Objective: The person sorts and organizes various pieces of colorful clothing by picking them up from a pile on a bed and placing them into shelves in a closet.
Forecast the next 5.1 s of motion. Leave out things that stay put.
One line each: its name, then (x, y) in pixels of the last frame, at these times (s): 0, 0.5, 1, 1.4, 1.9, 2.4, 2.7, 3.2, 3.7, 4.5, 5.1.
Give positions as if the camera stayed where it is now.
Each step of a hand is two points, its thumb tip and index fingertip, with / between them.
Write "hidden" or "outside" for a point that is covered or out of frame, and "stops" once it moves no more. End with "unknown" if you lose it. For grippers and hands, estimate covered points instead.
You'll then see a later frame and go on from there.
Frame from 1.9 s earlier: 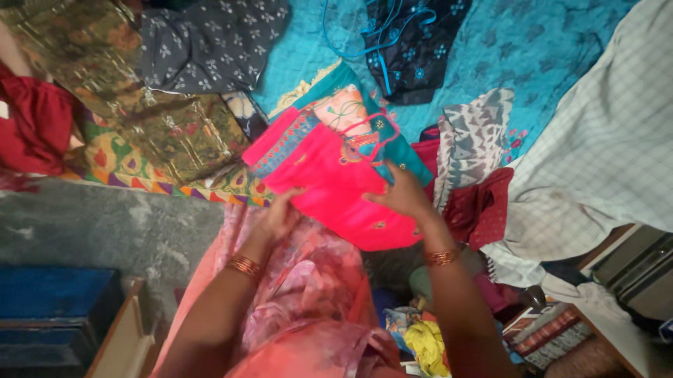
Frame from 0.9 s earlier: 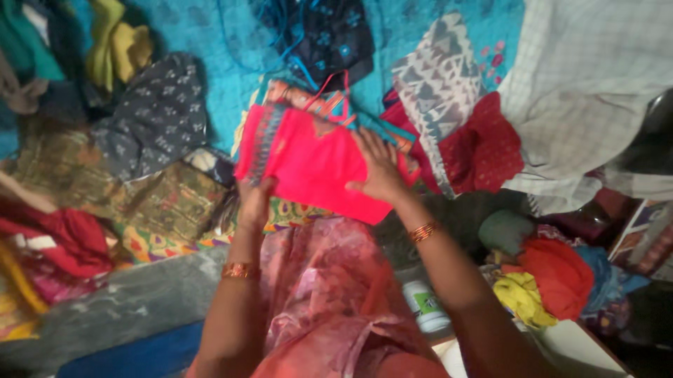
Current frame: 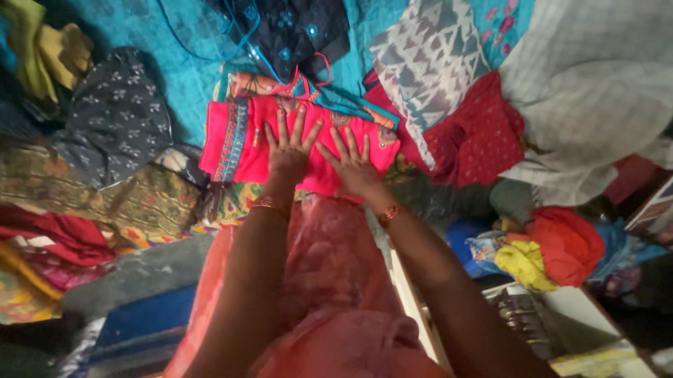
stack of folded pink and teal embroidered clothes: (300, 142) (300, 142) (300, 142) (300, 142) (300, 142) (289, 152) (301, 145) (306, 186) (291, 230) (361, 359) outside
left hand: (309, 158)/(320, 121) (307, 153)/(323, 123) (313, 144)/(323, 115) (303, 160)/(322, 119) (308, 157)/(325, 118) (283, 198)/(244, 194) (303, 178)/(300, 163) (281, 215)/(298, 206) (255, 251)/(267, 228) outside/(345, 364) outside
right hand: (335, 196)/(320, 145) (331, 195)/(322, 143) (328, 197)/(319, 138) (330, 201)/(320, 140) (332, 198)/(323, 138) (333, 200)/(320, 142) (325, 153)/(331, 94) (341, 191)/(338, 183) (329, 246)/(323, 227) (405, 371)/(386, 327) outside

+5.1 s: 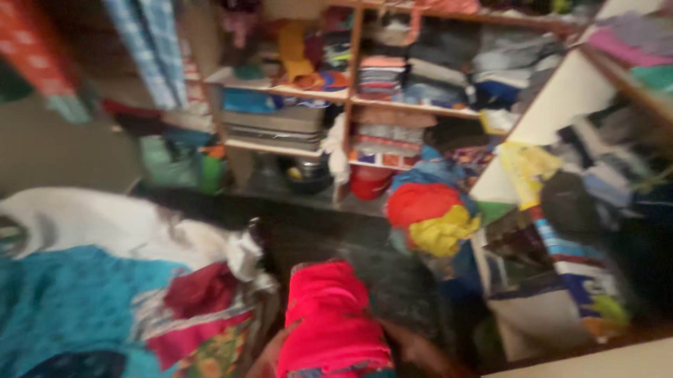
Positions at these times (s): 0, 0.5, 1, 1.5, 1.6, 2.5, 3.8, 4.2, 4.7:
stack of folded pink and teal embroidered clothes: (331, 323) (448, 138) (503, 103) (508, 88) (523, 61) outside outside stops
left hand: (303, 315)/(324, 322) (424, 168)/(400, 126) (481, 125)/(496, 55) (457, 67)/(485, 15) (459, 55)/(483, 5) outside (442, 74)/(446, 55) (393, 136)/(394, 114) (366, 171)/(356, 149)
right hand: (365, 310)/(344, 327) (498, 181)/(471, 174) (460, 144)/(446, 147) (470, 86)/(465, 90) (478, 68)/(475, 71) outside (442, 80)/(460, 65) (391, 139)/(402, 123) (372, 157)/(366, 140)

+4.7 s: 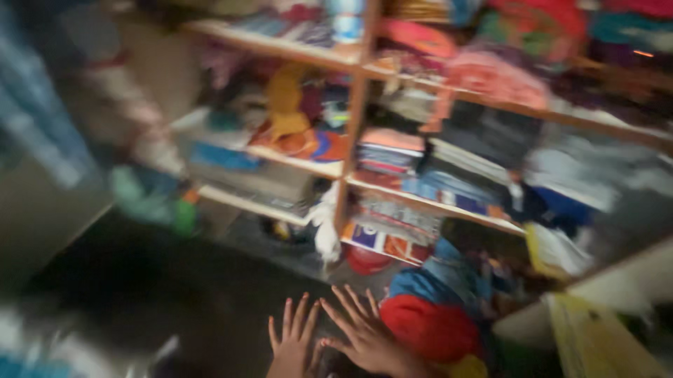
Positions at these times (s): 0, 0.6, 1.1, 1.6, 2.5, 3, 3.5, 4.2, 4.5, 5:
left hand: (325, 341)/(315, 300) outside outside outside outside outside outside outside outside outside
right hand: (328, 343)/(328, 302) outside outside outside outside outside outside outside outside outside

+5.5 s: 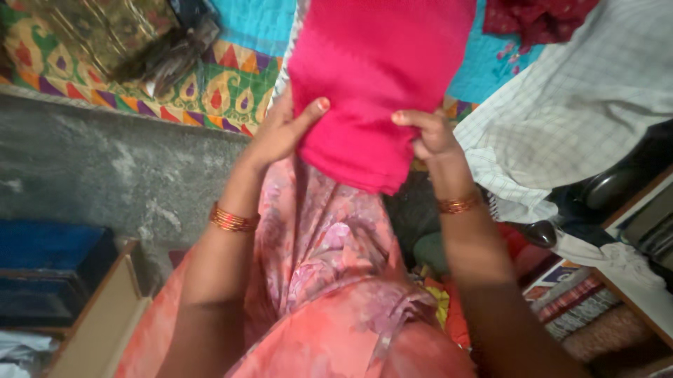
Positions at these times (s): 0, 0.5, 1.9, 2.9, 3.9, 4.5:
folded plain magenta cloth: (373, 84) (340, 55) (367, 159) outside hidden outside
white and grey triangle-patterned cloth: (289, 63) hidden (350, 45) hidden outside outside
left hand: (325, 105)/(313, 69) (300, 98)/(284, 79) (343, 156)/(341, 151) outside outside outside
right hand: (398, 121)/(389, 99) (351, 102)/(370, 82) (393, 155)/(378, 154) outside outside outside

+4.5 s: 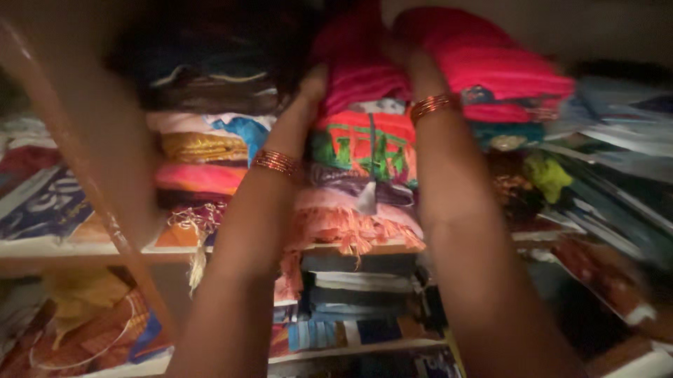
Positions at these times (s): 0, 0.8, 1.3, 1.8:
folded plain magenta cloth: (357, 63) (363, 71) (339, 70) (359, 118)
left hand: (333, 63)/(341, 68) (325, 67)/(295, 70) (360, 134)/(311, 101) (270, 325)/(242, 250)
right hand: (393, 43)/(391, 27) (378, 49)/(379, 32) (346, 44)/(349, 24) (331, 131)/(338, 97)

